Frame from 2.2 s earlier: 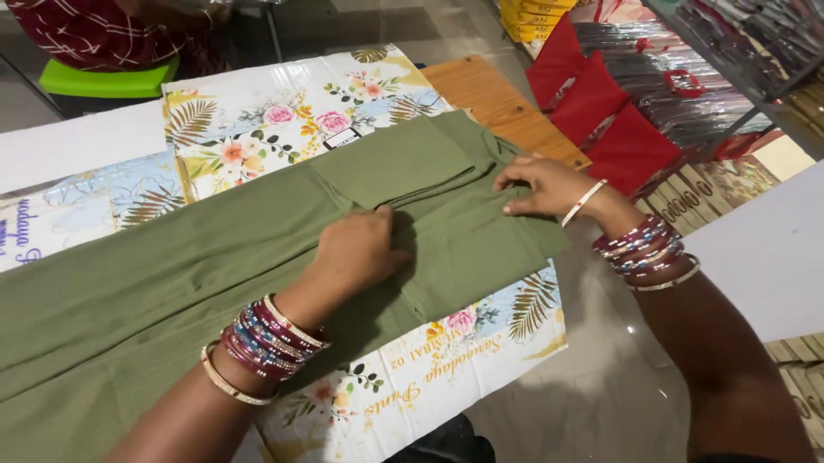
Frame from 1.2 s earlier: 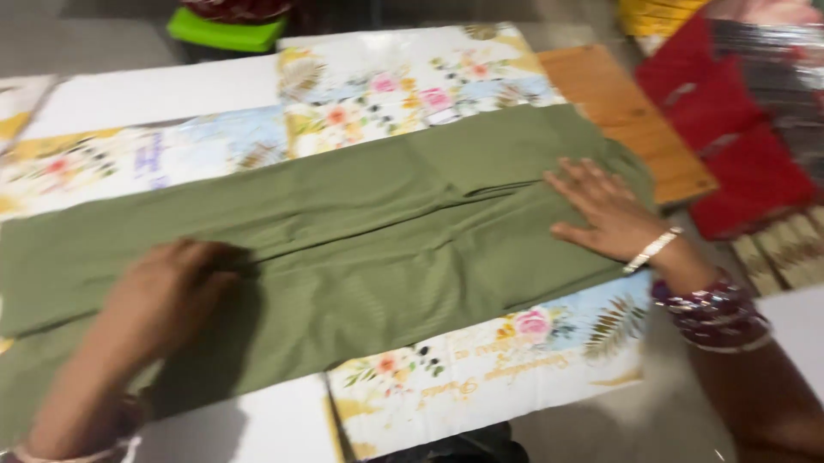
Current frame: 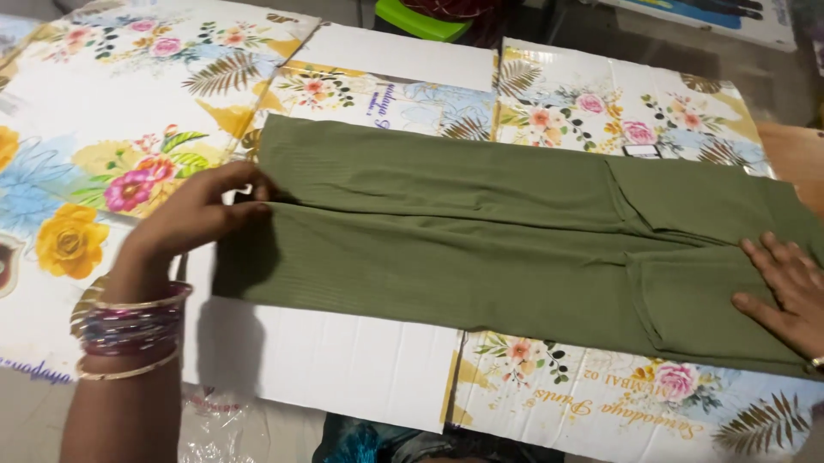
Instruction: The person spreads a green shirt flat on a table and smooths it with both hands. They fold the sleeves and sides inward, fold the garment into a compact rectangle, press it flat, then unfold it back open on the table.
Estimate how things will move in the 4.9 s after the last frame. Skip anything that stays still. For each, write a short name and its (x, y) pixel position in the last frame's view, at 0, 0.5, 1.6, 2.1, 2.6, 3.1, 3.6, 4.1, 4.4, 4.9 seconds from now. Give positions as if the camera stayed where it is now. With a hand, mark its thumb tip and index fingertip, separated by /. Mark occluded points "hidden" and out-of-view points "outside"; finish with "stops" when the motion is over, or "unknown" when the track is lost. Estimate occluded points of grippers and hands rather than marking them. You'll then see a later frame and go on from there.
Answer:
olive green shirt: (518, 234) (523, 240) (521, 239) (521, 243) (532, 240) (524, 237) (520, 238) (498, 233) (514, 238) (510, 236)
left hand: (266, 212)/(267, 196) (269, 225)/(254, 190) (307, 213)/(300, 210) (394, 230)/(391, 195) (336, 202)/(311, 149) (428, 181)/(425, 139) (284, 133)/(253, 102) (435, 176)/(415, 130) (275, 134)/(241, 102) (455, 202)/(438, 156)
right hand: (733, 299)/(751, 244) (733, 305)/(745, 250) (597, 249)/(604, 240) (545, 248)/(558, 213) (445, 248)/(458, 186) (425, 183)/(445, 132) (409, 189)/(431, 146) (452, 161)/(473, 131) (470, 152)/(502, 126) (446, 160)/(455, 125)

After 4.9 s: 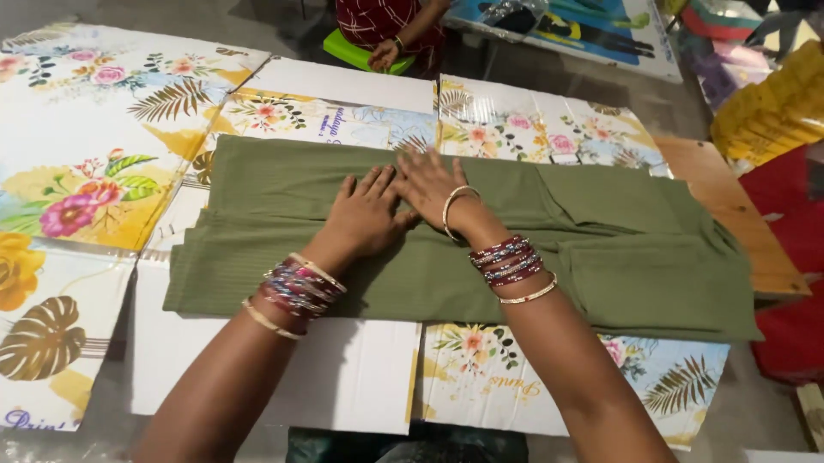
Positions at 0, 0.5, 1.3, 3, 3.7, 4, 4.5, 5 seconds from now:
olive green shirt: (463, 239) (478, 242) (472, 248) (413, 249) (473, 252) (470, 244) (471, 243) (509, 250)
left hand: (413, 213)/(394, 173) (189, 191)/(173, 159) (188, 345)/(164, 317) unknown
right hand: (401, 175)/(407, 144) (391, 195)/(400, 158) (335, 164)/(332, 133) (721, 320)/(743, 279) (403, 131)/(393, 102) (226, 137)/(225, 105) (249, 157)/(240, 143) (410, 119)/(381, 117)

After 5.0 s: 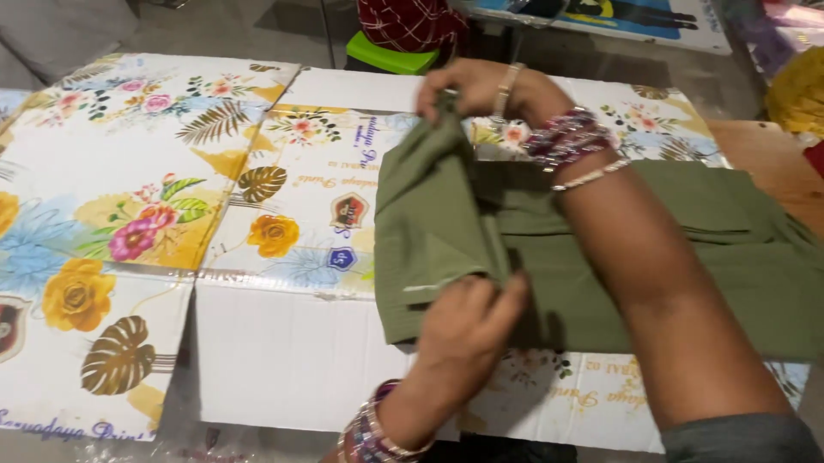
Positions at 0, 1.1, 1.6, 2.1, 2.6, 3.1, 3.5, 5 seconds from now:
olive green shirt: (566, 251) (589, 253) (585, 254) (603, 259) (605, 260) (597, 261) (596, 264) (586, 249)
left hand: (494, 314)/(512, 275) (470, 297)/(463, 285) (523, 197)/(522, 160) (480, 128)/(485, 127) (481, 118)/(486, 116) (538, 167)/(542, 160) (476, 158)/(471, 141) (478, 186)/(464, 152)
right hand: (459, 123)/(431, 122) (570, 213)/(575, 188) (570, 218)/(553, 203) (543, 218)/(538, 189) (516, 201)/(531, 162) (564, 156)/(555, 127) (524, 172)/(519, 141) (494, 202)/(504, 160)

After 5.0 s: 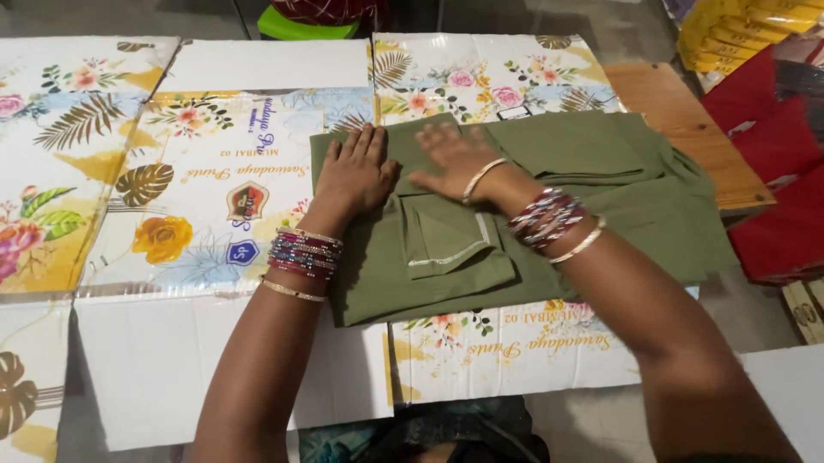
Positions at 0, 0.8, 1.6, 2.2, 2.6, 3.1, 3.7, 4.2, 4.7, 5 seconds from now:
left hand: (394, 163)/(377, 129) (447, 183)/(445, 178) (452, 145)/(447, 151) (455, 160)/(448, 164) (440, 126)/(438, 129) (453, 136)/(446, 140) (462, 142)/(455, 136) (458, 157)/(455, 149) (402, 194)/(375, 148) (367, 186)/(326, 150)
right hand: (409, 178)/(417, 133) (439, 273)/(443, 256) (495, 184)/(500, 183) (494, 221)/(494, 211) (477, 162)/(488, 153) (512, 285)/(505, 252) (497, 234)/(498, 217) (480, 180)/(490, 167) (391, 216)/(394, 160) (431, 185)/(447, 143)

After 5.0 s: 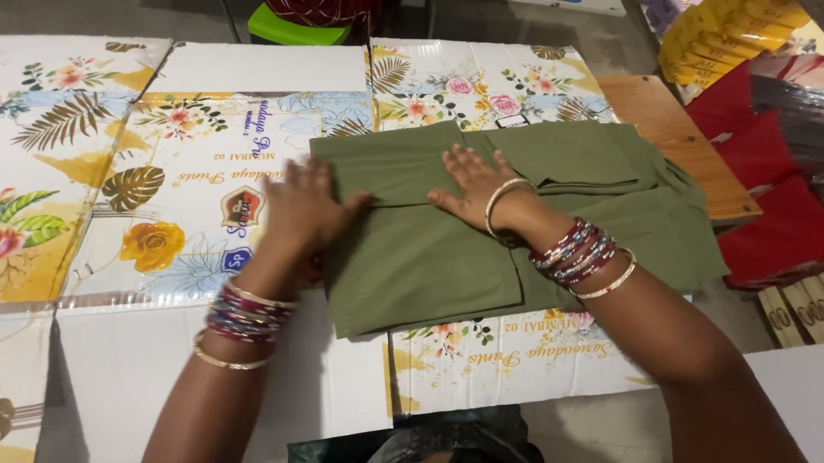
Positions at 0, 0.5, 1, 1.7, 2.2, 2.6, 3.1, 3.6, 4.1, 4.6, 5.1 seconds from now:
left hand: (367, 192)/(325, 154) (358, 164)/(338, 132) (368, 168)/(347, 130) (396, 201)/(359, 145) (355, 224)/(288, 174) (384, 240)/(326, 183) (324, 178)/(286, 157) (444, 216)/(442, 193) (438, 169)/(438, 176) (448, 155)/(447, 152) (391, 224)/(396, 179)
right hand: (432, 192)/(447, 149) (371, 171)/(383, 131) (392, 144)/(403, 107) (395, 147)/(401, 104) (382, 152)/(400, 116) (374, 254)/(373, 193) (371, 364)/(355, 286) (534, 177)/(527, 180) (478, 241)/(490, 228) (471, 186)/(479, 164) (494, 195)/(472, 189)

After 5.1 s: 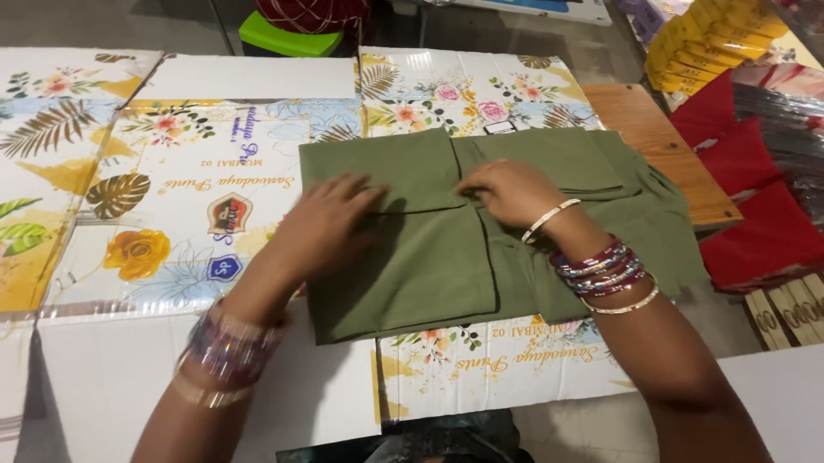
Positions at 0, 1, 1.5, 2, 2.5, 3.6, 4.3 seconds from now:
olive green shirt: (497, 229) (491, 224) (499, 235) (492, 235) (433, 222) (505, 213) (505, 229)
left hand: (377, 229)/(382, 185) (321, 341)/(301, 314) (331, 310)/(297, 302) (328, 307)/(301, 306) (291, 248)/(252, 189) (574, 227)/(572, 203) (488, 172)/(452, 125)
right hand: (479, 200)/(458, 195) (438, 253)/(434, 235) (306, 170)/(275, 166) (296, 159)/(290, 168) (306, 49)/(285, 54) (595, 124)/(570, 123) (504, 150)/(514, 124)

